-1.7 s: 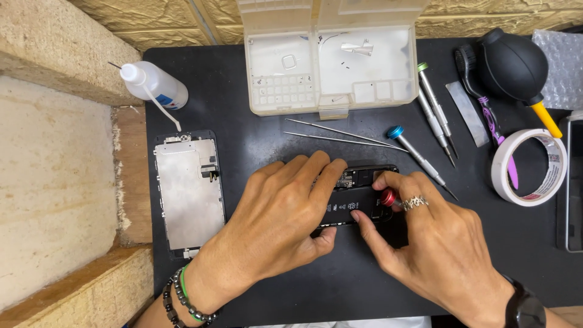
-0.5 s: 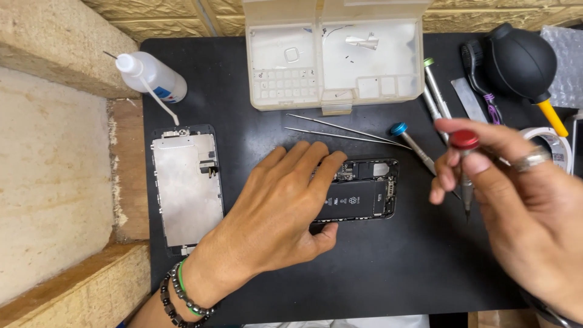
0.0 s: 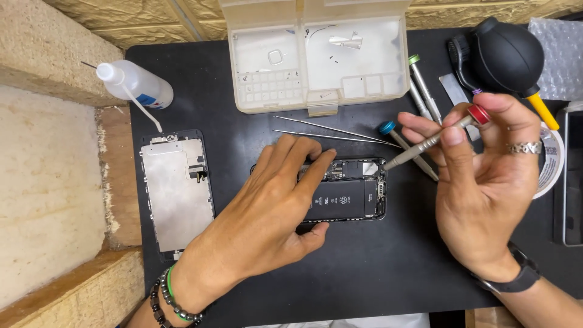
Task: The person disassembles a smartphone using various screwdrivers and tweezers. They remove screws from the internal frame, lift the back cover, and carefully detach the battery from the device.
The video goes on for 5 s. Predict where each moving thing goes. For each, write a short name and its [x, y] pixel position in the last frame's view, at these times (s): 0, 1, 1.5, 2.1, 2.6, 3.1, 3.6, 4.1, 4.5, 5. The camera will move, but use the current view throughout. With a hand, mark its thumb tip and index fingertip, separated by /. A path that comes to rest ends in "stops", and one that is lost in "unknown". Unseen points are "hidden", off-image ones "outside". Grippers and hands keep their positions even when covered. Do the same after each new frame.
red-capped silver screwdriver: [432, 141] [407, 132] [402, 135] [403, 134] [405, 138] [402, 139] [398, 139] [421, 130] [410, 140] [413, 140]
black phone battery: [332, 200] [332, 200] [332, 202] [328, 202] [326, 199] [322, 196] [300, 193] [153, 187] [163, 200] [165, 202]
left hand: [325, 224]/[332, 153] [321, 223]/[334, 159] [325, 223]/[340, 163] [324, 221]/[340, 175] [330, 222]/[338, 175] [323, 224]/[334, 173] [306, 229]/[309, 158] [174, 201]/[98, 151] [186, 194]/[135, 189] [189, 198]/[135, 185]
right hand: [452, 127]/[481, 103] [421, 104]/[444, 88] [419, 106]/[434, 90] [418, 106]/[435, 91] [419, 114]/[443, 94] [410, 117]/[435, 99] [412, 113]/[440, 95] [434, 112]/[456, 89] [426, 116]/[456, 96] [429, 120]/[461, 97]

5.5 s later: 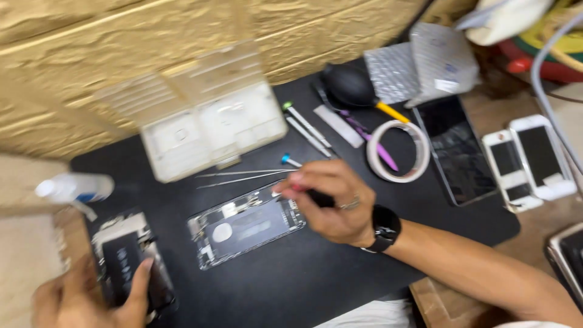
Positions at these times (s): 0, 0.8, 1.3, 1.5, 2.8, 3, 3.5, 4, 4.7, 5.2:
red-capped silver screwdriver: [291, 187] [307, 167] [311, 159] [317, 155] [275, 214] [274, 220] [276, 225] [278, 224] [269, 185] [282, 177]
opened smartphone body: [248, 224] [248, 224] [248, 224] [253, 223] [253, 240] [254, 243] stops
left hand: [149, 262]/[72, 238] [209, 191]/[199, 221] [264, 263]/[223, 202] [257, 253]/[222, 214] [173, 250]/[180, 246] [167, 240]/[182, 242] [210, 235]/[195, 229] [184, 242]/[203, 227] [188, 242]/[210, 232] [186, 229]/[205, 226]
right hand: [289, 190]/[300, 180] [308, 169]/[331, 143] [319, 149]/[342, 130] [325, 143]/[346, 126] [271, 223]/[252, 206] [271, 228]/[252, 211] [269, 228]/[253, 213] [272, 227]/[258, 213] [275, 172]/[278, 161] [282, 174]/[292, 162]

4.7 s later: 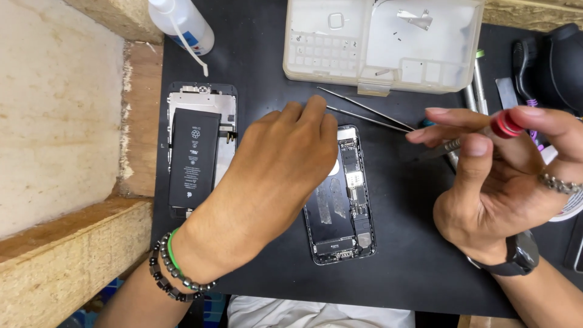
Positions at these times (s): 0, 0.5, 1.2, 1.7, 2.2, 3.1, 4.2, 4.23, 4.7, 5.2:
left hand: [270, 155]/[309, 157] [283, 140]/[317, 150] [313, 179]/[309, 212] [314, 180]/[309, 211] [313, 181]/[310, 207] [315, 195]/[308, 218] [350, 114]/[315, 130] [349, 126]/[314, 136] [317, 194]/[305, 215] [325, 154]/[314, 160]
right hand: [481, 130]/[518, 117] [456, 134]/[513, 128] [459, 133]/[509, 123] [443, 142]/[515, 126] [443, 137]/[512, 121] [445, 133]/[514, 120] [437, 138]/[511, 129] [438, 138]/[514, 129] [440, 138]/[516, 125] [440, 136]/[527, 128]

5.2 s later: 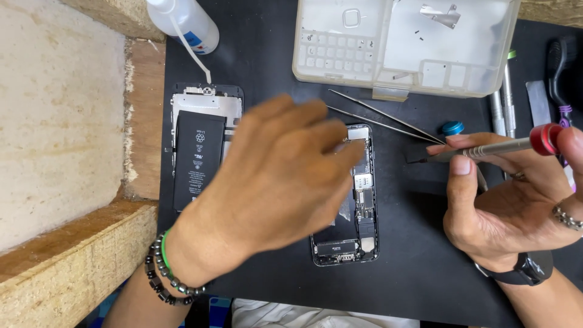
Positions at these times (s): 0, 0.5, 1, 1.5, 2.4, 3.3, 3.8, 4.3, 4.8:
red-capped silver screwdriver: [483, 150] [490, 137] [482, 127] [445, 88] [379, 103] [347, 114] [345, 111] [355, 117] [349, 121]
left hand: [336, 164]/[325, 173] [288, 129]/[295, 155] [252, 133]/[265, 156] [266, 146]/[270, 139] [257, 155]/[269, 162] [264, 153]/[274, 159] [264, 151]/[275, 160] [258, 151]/[270, 159] [263, 148]/[276, 154]
right hand: [463, 147]/[573, 153] [468, 136]/[462, 164] [464, 132]/[472, 136] [408, 97]/[518, 28] [351, 104]/[432, 88] [320, 118]/[394, 85] [319, 118]/[382, 85] [330, 113]/[398, 92] [323, 122]/[399, 92]

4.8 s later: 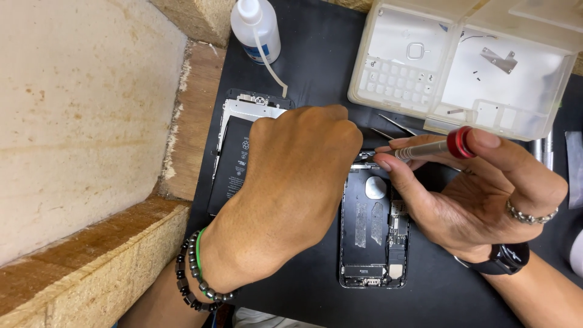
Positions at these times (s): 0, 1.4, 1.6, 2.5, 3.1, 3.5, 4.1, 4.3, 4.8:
red-capped silver screwdriver: [415, 151] [391, 169] [394, 168] [396, 163] [398, 171] [396, 170] [397, 161] [403, 158] [400, 162]
right hand: [380, 147]/[485, 133] [365, 182]/[431, 162] [368, 178]/[438, 162] [378, 171]/[439, 151] [369, 179]/[453, 168] [365, 185]/[442, 171] [377, 164]/[448, 149] [386, 167]/[461, 146] [374, 170]/[456, 154]

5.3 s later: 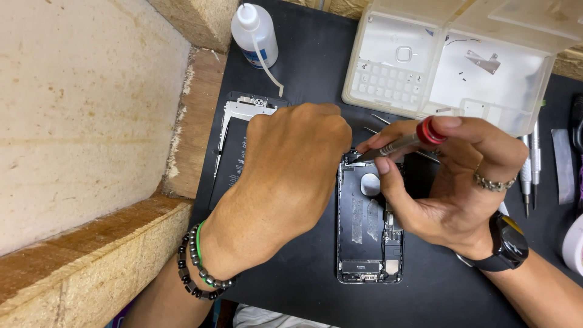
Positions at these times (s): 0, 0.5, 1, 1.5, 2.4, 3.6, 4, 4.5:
red-capped silver screwdriver: [393, 146] [390, 145] [411, 140] [422, 136] [440, 130] [496, 118] [499, 116] [467, 139]
left hand: [298, 156]/[313, 170] [299, 155]/[313, 169] [300, 154]/[314, 170] [299, 155]/[313, 171] [295, 159]/[311, 171] [372, 167]/[369, 167] [386, 180]/[370, 182] [362, 151]/[372, 160]
right hand: [376, 154]/[441, 129] [372, 150]/[437, 120] [387, 141]/[465, 113] [395, 131]/[476, 109] [413, 119]/[501, 105] [462, 109]/[577, 83] [462, 104]/outside [433, 121]/[521, 115]

